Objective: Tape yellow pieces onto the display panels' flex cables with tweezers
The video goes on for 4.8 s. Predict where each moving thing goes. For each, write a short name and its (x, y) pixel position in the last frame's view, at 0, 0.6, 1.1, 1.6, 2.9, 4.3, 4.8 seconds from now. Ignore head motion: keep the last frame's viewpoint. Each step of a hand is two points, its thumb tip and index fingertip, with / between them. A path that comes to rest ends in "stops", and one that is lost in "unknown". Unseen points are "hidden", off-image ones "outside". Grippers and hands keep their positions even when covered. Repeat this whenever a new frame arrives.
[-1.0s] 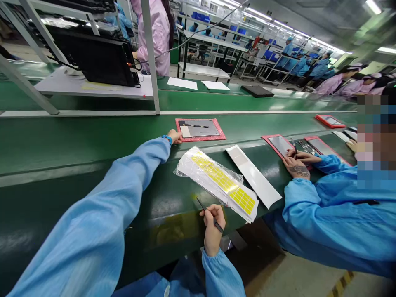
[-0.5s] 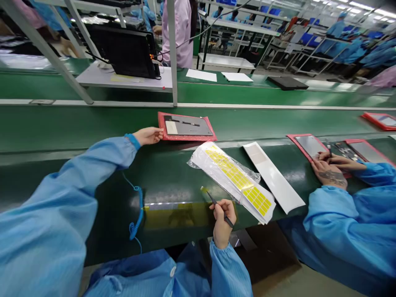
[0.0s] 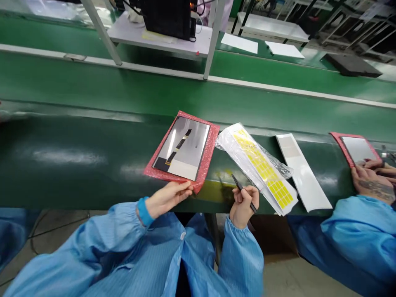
display panel on pink bubble wrap: (208, 122) (191, 151) (191, 151) (191, 151) (191, 151) (190, 152) (141, 147)
black tweezers: (244, 193) (204, 182) (201, 185) (201, 185) (201, 186) (240, 187) (241, 186)
small yellow tape piece: (230, 172) (184, 175) (182, 176) (181, 176) hidden (179, 174) hidden
right hand: (242, 189)/(245, 191) (201, 179)/(204, 181) (197, 182)/(199, 183) (197, 182)/(198, 184) (197, 183)/(197, 184) (237, 182)/(239, 183) (237, 180)/(240, 182)

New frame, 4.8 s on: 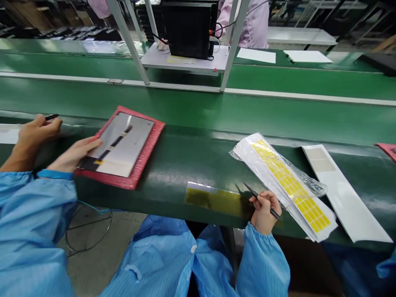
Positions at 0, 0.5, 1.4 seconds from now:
display panel on pink bubble wrap: (165, 156) (110, 149) hidden
black tweezers: (263, 201) (248, 216) (239, 210)
right hand: (258, 195)/(261, 197) (242, 209)/(244, 209) (233, 207)/(234, 208)

